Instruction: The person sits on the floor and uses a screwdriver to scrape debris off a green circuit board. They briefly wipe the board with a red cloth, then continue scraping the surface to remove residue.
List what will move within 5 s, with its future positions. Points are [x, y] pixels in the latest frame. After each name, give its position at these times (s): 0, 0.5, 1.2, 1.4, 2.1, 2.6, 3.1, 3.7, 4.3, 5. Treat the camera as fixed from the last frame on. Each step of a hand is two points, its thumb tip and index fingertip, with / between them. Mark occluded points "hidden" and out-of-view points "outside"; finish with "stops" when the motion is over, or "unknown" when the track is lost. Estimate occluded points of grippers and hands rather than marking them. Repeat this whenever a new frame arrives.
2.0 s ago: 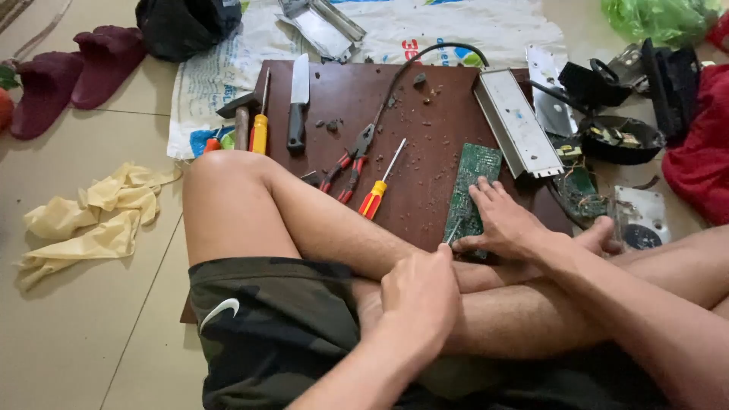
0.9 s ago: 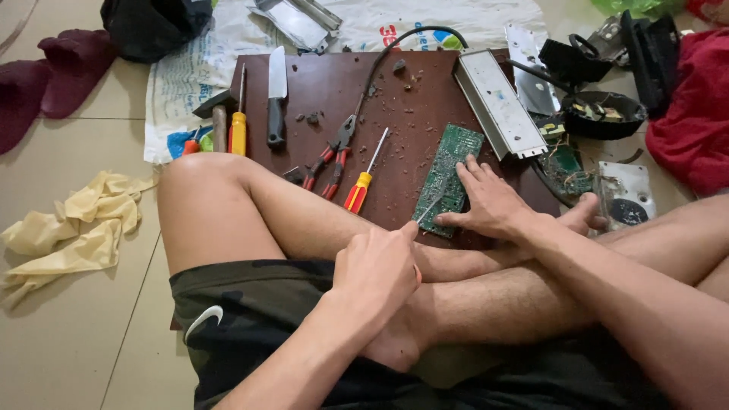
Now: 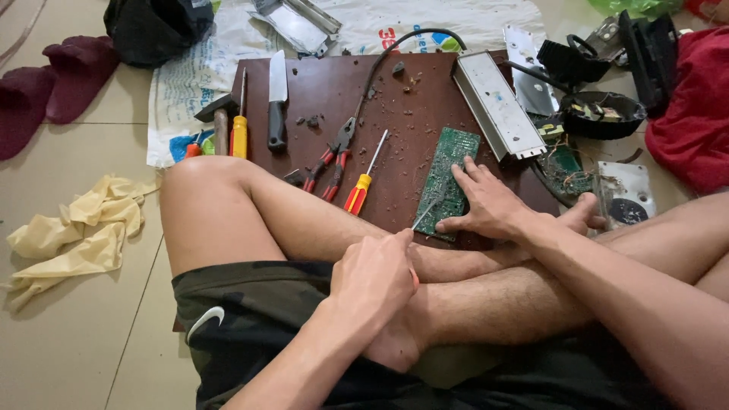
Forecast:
green circuit board: [448, 183] [449, 183] [450, 183] [448, 181] [448, 181] [449, 182] [449, 179] [444, 179] [422, 184] [425, 185]
dark-handled screwdriver: [412, 228] [416, 228] [425, 223] [419, 232] [426, 216] [425, 219] [427, 211] [408, 212] [384, 193] [419, 213]
left hand: [406, 255]/[408, 250] [412, 244]/[419, 271] [423, 252]/[422, 256] [417, 258]/[424, 253] [419, 240]/[427, 226] [415, 244]/[419, 225] [427, 220]/[424, 232] [394, 229]/[403, 237] [367, 226]/[367, 216] [403, 249]/[405, 236]
right hand: [438, 230]/[456, 168] [441, 230]/[458, 169] [441, 228]/[457, 170] [441, 231]/[455, 168] [443, 226]/[455, 168] [442, 228]/[457, 170] [446, 224]/[456, 169] [416, 212]/[471, 185] [455, 224]/[450, 179] [446, 214]/[462, 181]

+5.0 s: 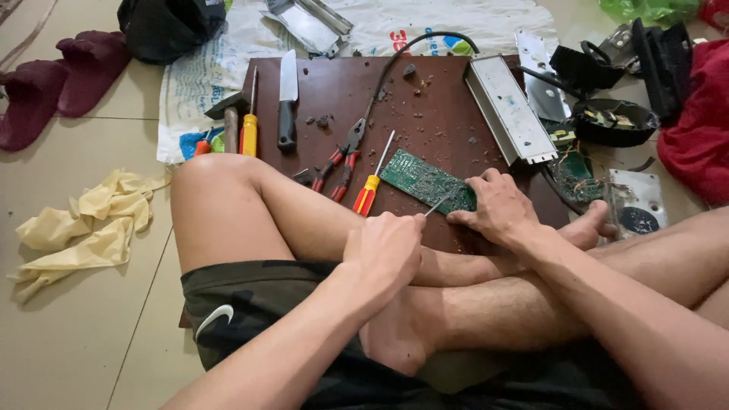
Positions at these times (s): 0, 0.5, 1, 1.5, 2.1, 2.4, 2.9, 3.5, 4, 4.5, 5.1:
dark-handled screwdriver: [425, 215] [421, 219] [420, 220] [419, 219] [418, 219] [418, 219] [432, 205] [449, 187] [428, 204] [435, 205] [437, 202]
left hand: [408, 251]/[410, 238] [412, 250]/[412, 242] [408, 251]/[411, 244] [407, 244]/[410, 242] [408, 243]/[411, 241] [411, 248]/[413, 242] [433, 239]/[427, 238] [445, 203]/[453, 207] [417, 233]/[422, 225] [431, 220]/[440, 215] [431, 227]/[431, 219]

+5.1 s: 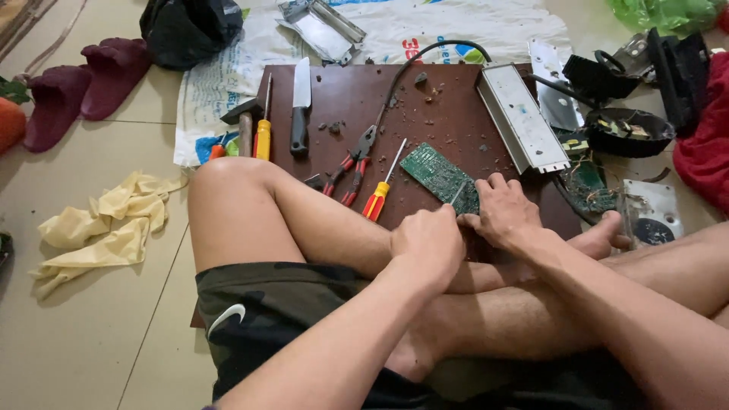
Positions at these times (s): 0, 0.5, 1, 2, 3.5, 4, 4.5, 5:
green circuit board: [449, 183] [446, 189] [442, 189] [476, 151] [455, 191] [468, 205] stops
dark-handled screwdriver: [451, 204] [438, 172] [447, 214] [413, 215] [442, 228] [421, 182] [398, 157] [384, 158]
red cloth: [705, 142] [705, 142] [705, 142] [705, 142] [705, 142] [705, 142] [705, 142] [725, 19]
left hand: [444, 228]/[444, 220] [432, 174]/[440, 185] [433, 233]/[440, 239] [405, 224]/[411, 212] [422, 252]/[432, 249] [414, 195]/[418, 188] [395, 163]/[393, 163] [382, 175]/[370, 176]
right hand: [468, 215]/[482, 195] [465, 223]/[477, 187] [473, 223]/[486, 191] [499, 174]/[497, 164] [481, 226]/[493, 190] [567, 144]/[555, 141] [661, 134]/[664, 142] [659, 99]/[644, 107]

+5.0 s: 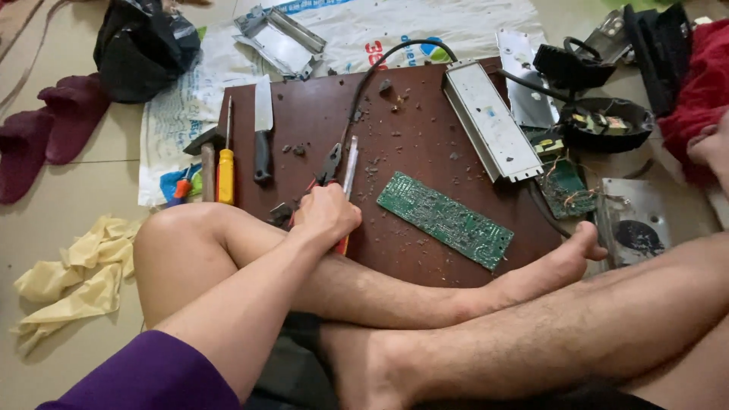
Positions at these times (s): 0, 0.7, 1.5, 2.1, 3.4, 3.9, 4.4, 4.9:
green circuit board: [444, 220] [444, 220] [444, 220] [448, 227] [515, 175] [510, 193] [486, 187] [477, 197]
dark-handled screwdriver: [346, 191] [262, 193] stops
red cloth: [700, 97] [273, 264] [203, 209] [296, 230] [343, 224] [370, 151] [333, 160] [357, 166]
left hand: [347, 210]/[336, 209] [419, 158]/[386, 82] [271, 120]/[277, 107] [384, 234]/[372, 200] [435, 259]/[439, 259] [414, 168]/[439, 143] [346, 138]/[349, 125] [343, 230]/[364, 189]
right hand: [649, 95]/[633, 102] outside [450, 186]/[446, 176] [467, 270]/[487, 233] [514, 205]/[549, 213] [514, 203]/[530, 203] [509, 210]/[532, 213] [489, 218]/[514, 222]

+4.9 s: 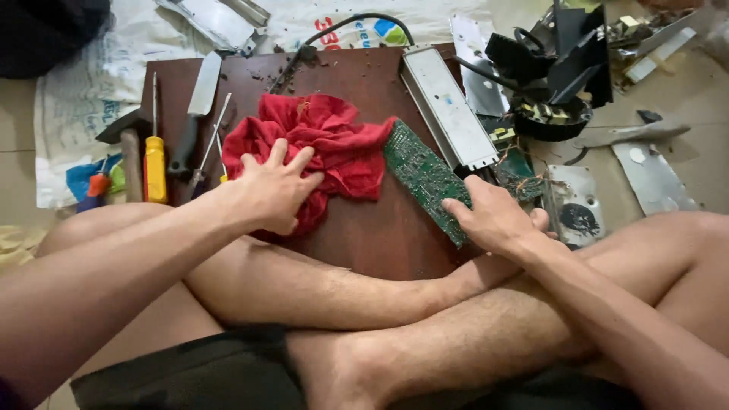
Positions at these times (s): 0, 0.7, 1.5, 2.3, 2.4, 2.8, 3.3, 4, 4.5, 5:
green circuit board: [431, 182] [442, 176] [448, 164] [435, 176] [434, 174] [425, 187] [399, 198] [399, 218] [404, 219] [407, 235]
yellow and red screwdriver: [223, 175] [223, 175] [223, 175] [223, 175] [223, 175] [223, 175] [223, 175] [223, 175] [286, 232] [361, 299]
red cloth: [310, 150] [314, 78] [312, 72] [247, 61] [267, 35] [260, 14] [274, 53] stops
red and black pliers: hidden hidden [263, 177] [240, 159] stops
left hand: [292, 221]/[313, 176] [319, 107]/[324, 81] [317, 103]/[316, 90] [236, 63]/[226, 63] [251, 21]/[249, 26] outside/[231, 14] [306, 213]/[312, 216] [304, 239]/[286, 224] [256, 187]/[207, 177] [363, 291]/[349, 280]
right hand: [445, 204]/[467, 207] [455, 200]/[475, 202] [465, 190]/[481, 198] [457, 198]/[473, 203] [458, 198]/[472, 202] [448, 206]/[466, 211] [401, 230]/[430, 210] [428, 250]/[431, 204] [436, 249]/[434, 203] [418, 257]/[431, 212]

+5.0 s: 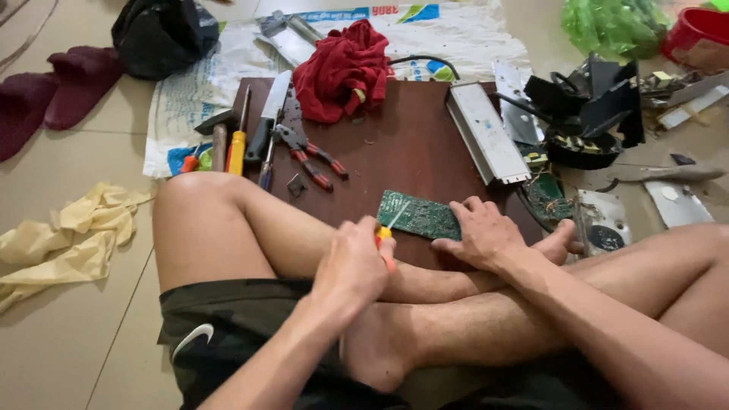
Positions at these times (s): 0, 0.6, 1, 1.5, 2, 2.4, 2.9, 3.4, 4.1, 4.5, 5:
dark-handled screwdriver: [268, 162] [268, 162] [268, 162] [268, 162] [268, 162] [270, 142] [279, 141] [376, 213] [402, 228] [405, 223] [409, 225]
yellow and red screwdriver: [385, 231] [405, 233] [407, 232] [411, 232] [361, 180] [315, 172] stops
left hand: [388, 242]/[378, 238] [406, 276]/[401, 256] [402, 248]/[405, 238] [404, 257]/[404, 250] [359, 198]/[357, 189] [300, 168]/[277, 158] [298, 164]/[283, 166] [373, 259]/[372, 206] [398, 235]/[406, 243] [391, 253]/[408, 221] [399, 247]/[415, 239]
right hand: [439, 242]/[454, 208] [435, 235]/[438, 203] [437, 235]/[439, 203] [439, 237]/[439, 206] [435, 228]/[439, 197] [434, 227]/[439, 198] [432, 237]/[428, 202] [427, 233]/[438, 199] [430, 233]/[434, 202] [431, 233]/[433, 202] [437, 232]/[435, 202]

